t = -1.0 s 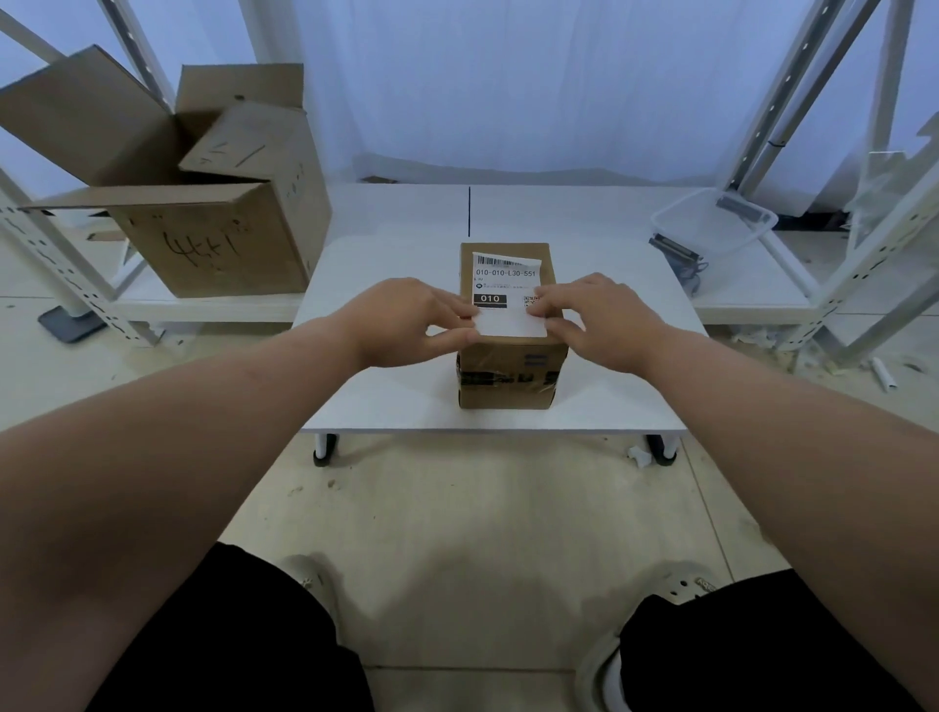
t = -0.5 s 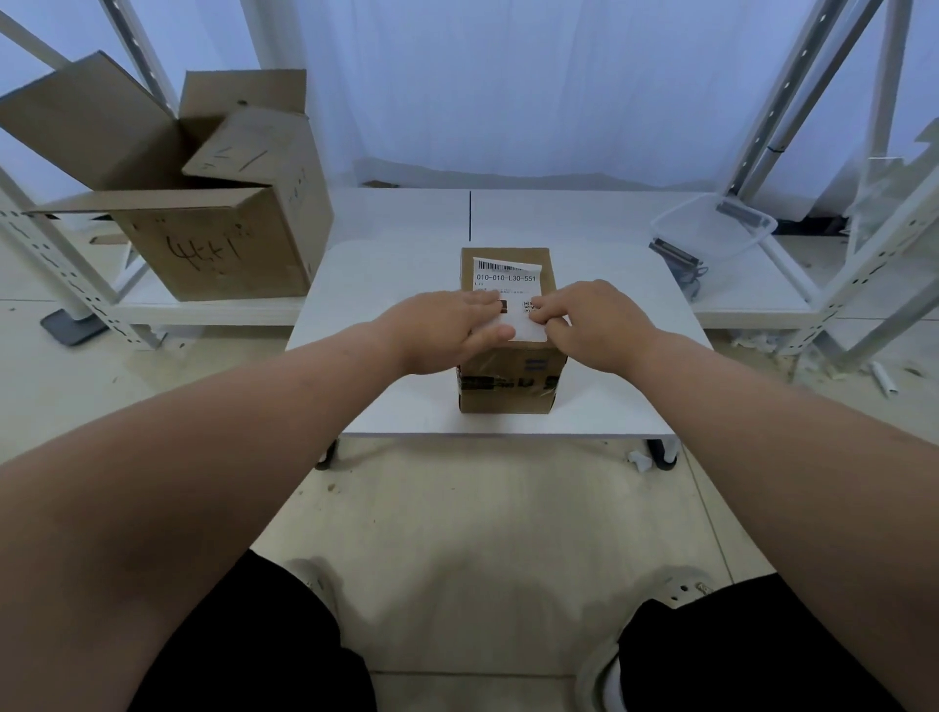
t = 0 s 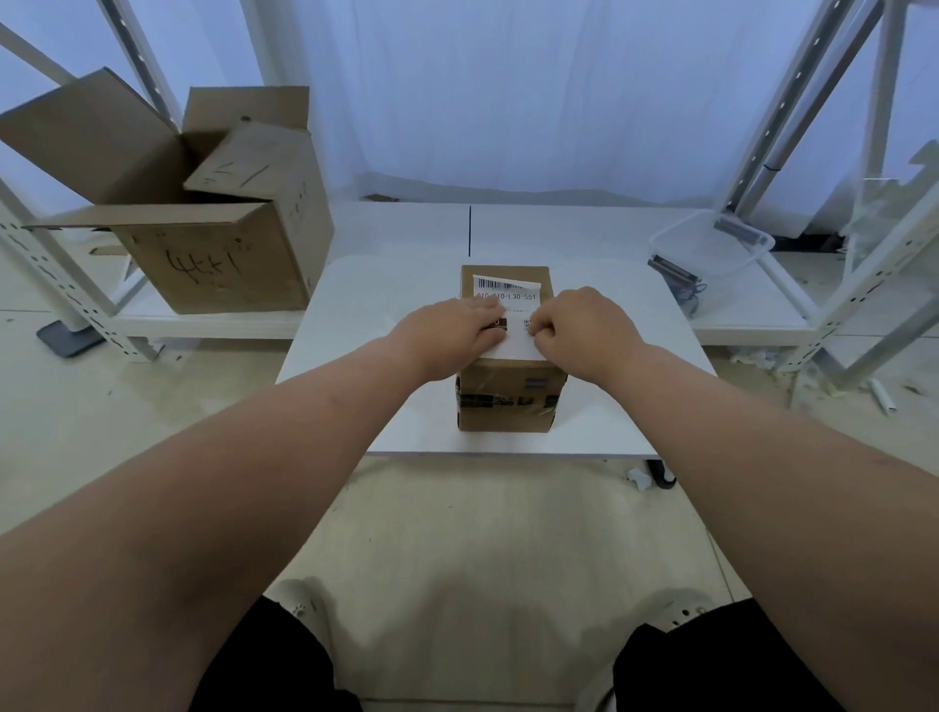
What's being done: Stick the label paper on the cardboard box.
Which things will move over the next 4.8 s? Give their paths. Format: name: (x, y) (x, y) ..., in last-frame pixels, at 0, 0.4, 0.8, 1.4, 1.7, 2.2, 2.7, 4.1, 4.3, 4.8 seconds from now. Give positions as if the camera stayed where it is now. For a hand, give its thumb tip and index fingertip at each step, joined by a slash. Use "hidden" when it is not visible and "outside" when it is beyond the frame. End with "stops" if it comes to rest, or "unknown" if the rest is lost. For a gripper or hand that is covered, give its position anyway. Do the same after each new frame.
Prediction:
left hand: (502, 327)/(505, 308) (501, 329)/(494, 301) (501, 316)/(496, 294) (491, 312)/(483, 282) (487, 312)/(477, 282) (485, 316)/(500, 292) (500, 313)/(491, 293) (507, 312)/(494, 277) (505, 301)/(493, 266) (502, 311)/(477, 269)
right hand: (544, 323)/(533, 339) (517, 317)/(501, 305) (512, 313)/(495, 297) (505, 306)/(499, 297) (511, 308)/(497, 303) (524, 310)/(525, 298) (519, 308)/(525, 298) (514, 309)/(522, 323) (520, 315)/(508, 321) (515, 298)/(504, 280)

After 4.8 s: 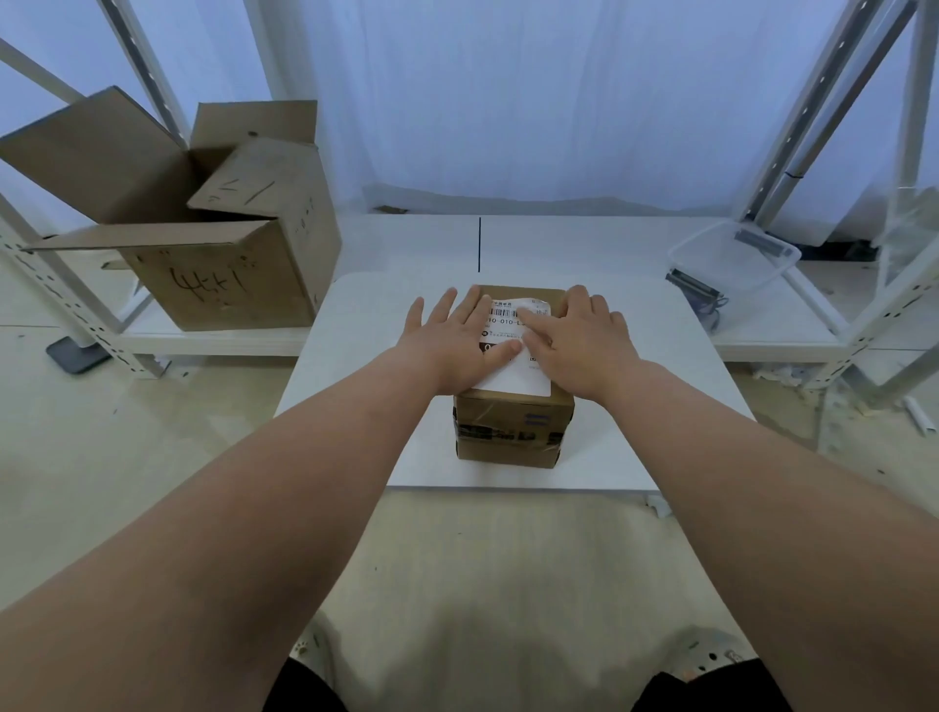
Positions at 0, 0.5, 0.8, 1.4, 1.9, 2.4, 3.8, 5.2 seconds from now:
left hand: (514, 338)/(487, 291) (513, 336)/(487, 294) (515, 336)/(485, 294) (537, 333)/(519, 289) (514, 314)/(478, 275) (483, 285)/(482, 283) (495, 377)/(484, 317) (497, 392)/(479, 317)
right hand: (528, 324)/(516, 304) (516, 322)/(504, 296) (518, 331)/(536, 293) (548, 324)/(547, 298) (525, 319)/(561, 272) (543, 288)/(544, 283) (517, 382)/(522, 322) (518, 395)/(542, 298)

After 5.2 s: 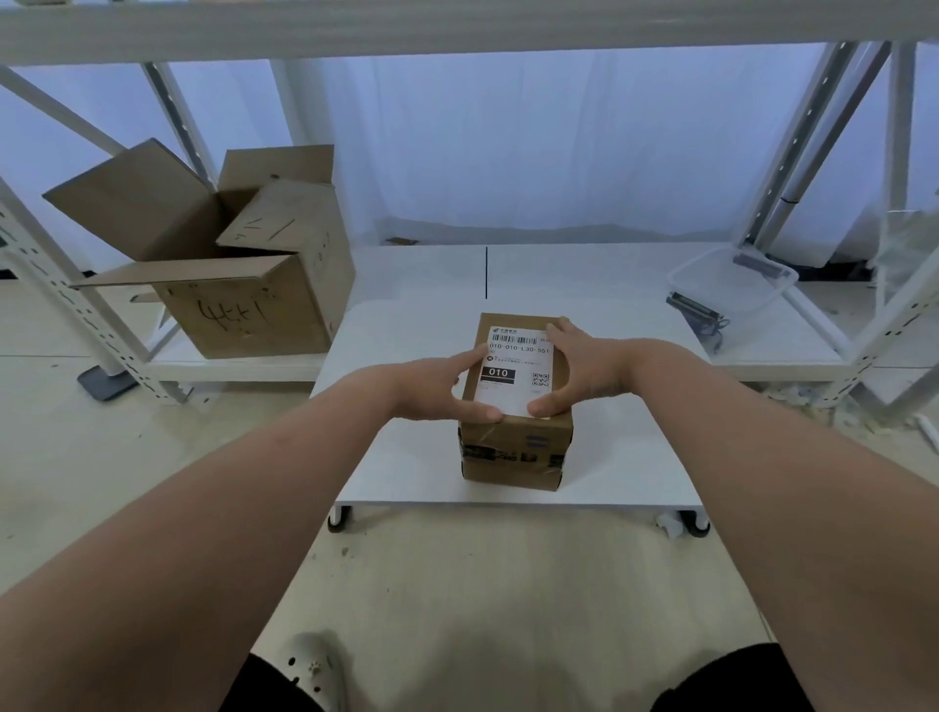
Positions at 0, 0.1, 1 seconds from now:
left hand: (502, 411)/(485, 342) (507, 412)/(486, 345) (510, 341)/(495, 335)
right hand: (523, 414)/(544, 323) (521, 411)/(546, 333) (544, 348)/(539, 325)

